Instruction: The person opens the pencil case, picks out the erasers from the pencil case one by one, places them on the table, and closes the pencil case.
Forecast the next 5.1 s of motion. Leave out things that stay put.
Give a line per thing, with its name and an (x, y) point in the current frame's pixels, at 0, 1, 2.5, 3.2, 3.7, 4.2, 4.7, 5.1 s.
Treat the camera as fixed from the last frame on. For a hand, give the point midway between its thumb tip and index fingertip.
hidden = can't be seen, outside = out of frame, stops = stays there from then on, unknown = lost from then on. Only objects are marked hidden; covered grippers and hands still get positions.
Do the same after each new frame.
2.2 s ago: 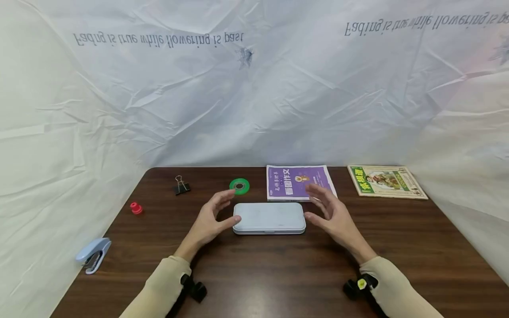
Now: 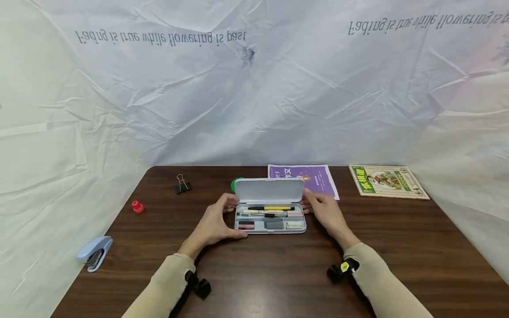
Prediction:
white eraser: (294, 213) (294, 213) (295, 210) (353, 205) (353, 212) stops
right hand: (304, 195) (299, 205) (295, 213) (352, 207) (355, 214) (355, 209) (305, 204) (293, 216)

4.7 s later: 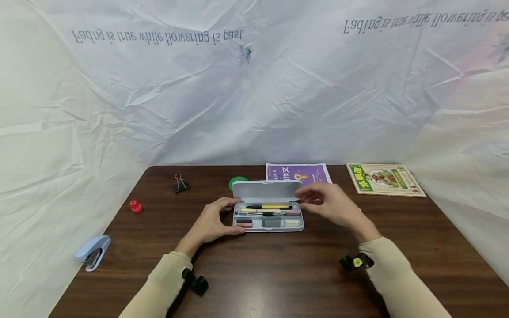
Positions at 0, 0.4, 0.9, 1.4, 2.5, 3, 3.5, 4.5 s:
pink eraser: (293, 213) (291, 212) (295, 207) (344, 208) (355, 223) (357, 223) stops
right hand: (302, 202) (291, 214) (298, 209) (349, 211) (352, 217) (307, 204) (291, 222) (292, 222)

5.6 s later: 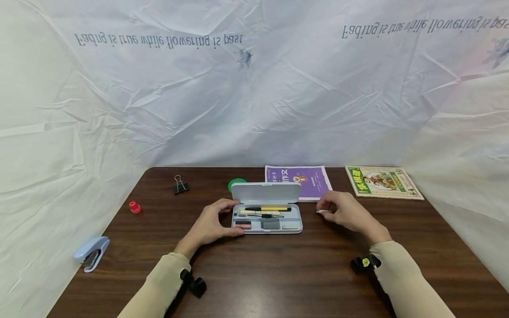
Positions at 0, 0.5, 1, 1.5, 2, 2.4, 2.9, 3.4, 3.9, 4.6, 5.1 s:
pale greenish-white eraser: (289, 227) (289, 227) (289, 227) (289, 227) (287, 227) (286, 227) (287, 227) (290, 226) (302, 210) (325, 224) (324, 228)
right hand: (324, 214) (322, 214) (313, 206) (292, 219) (286, 229) (287, 230) (286, 231) (289, 229) (304, 214) (326, 227) (325, 231)

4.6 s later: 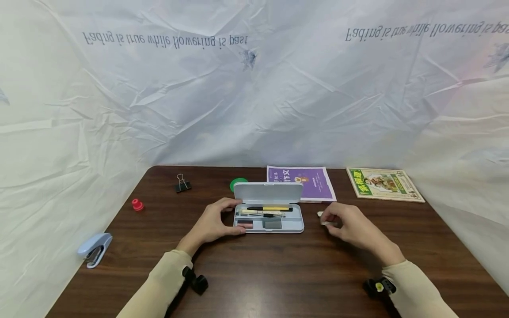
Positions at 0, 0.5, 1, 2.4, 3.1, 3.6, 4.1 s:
gray eraser: (272, 223) (272, 223) (272, 223) (270, 224) (269, 222) (271, 217) (316, 196)
right hand: (328, 227) (326, 231) (311, 205) (269, 221) (268, 225) (272, 217) (321, 200)

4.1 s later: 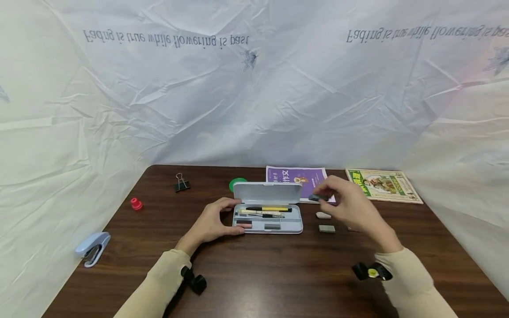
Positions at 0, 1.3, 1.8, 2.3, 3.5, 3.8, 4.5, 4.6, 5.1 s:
gray eraser: (316, 197) (359, 245) stops
gray eraser: (272, 227) (272, 227) (272, 227) (272, 227) (270, 226) (275, 219) (326, 210) (338, 214) (371, 248)
right hand: (320, 201) (364, 252) (350, 222) (296, 207) (268, 228) (274, 221) (330, 214) (341, 219) (371, 255)

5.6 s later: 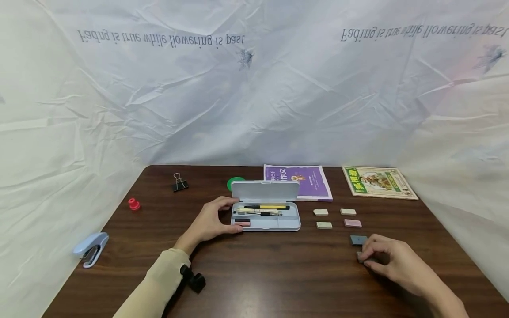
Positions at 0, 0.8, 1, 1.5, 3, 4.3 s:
black eraser: (242, 220) (242, 220) (242, 220) (242, 220) (241, 219) (300, 192)
right hand: (366, 265) (353, 222) (332, 209) (266, 197) (239, 222) (302, 195)

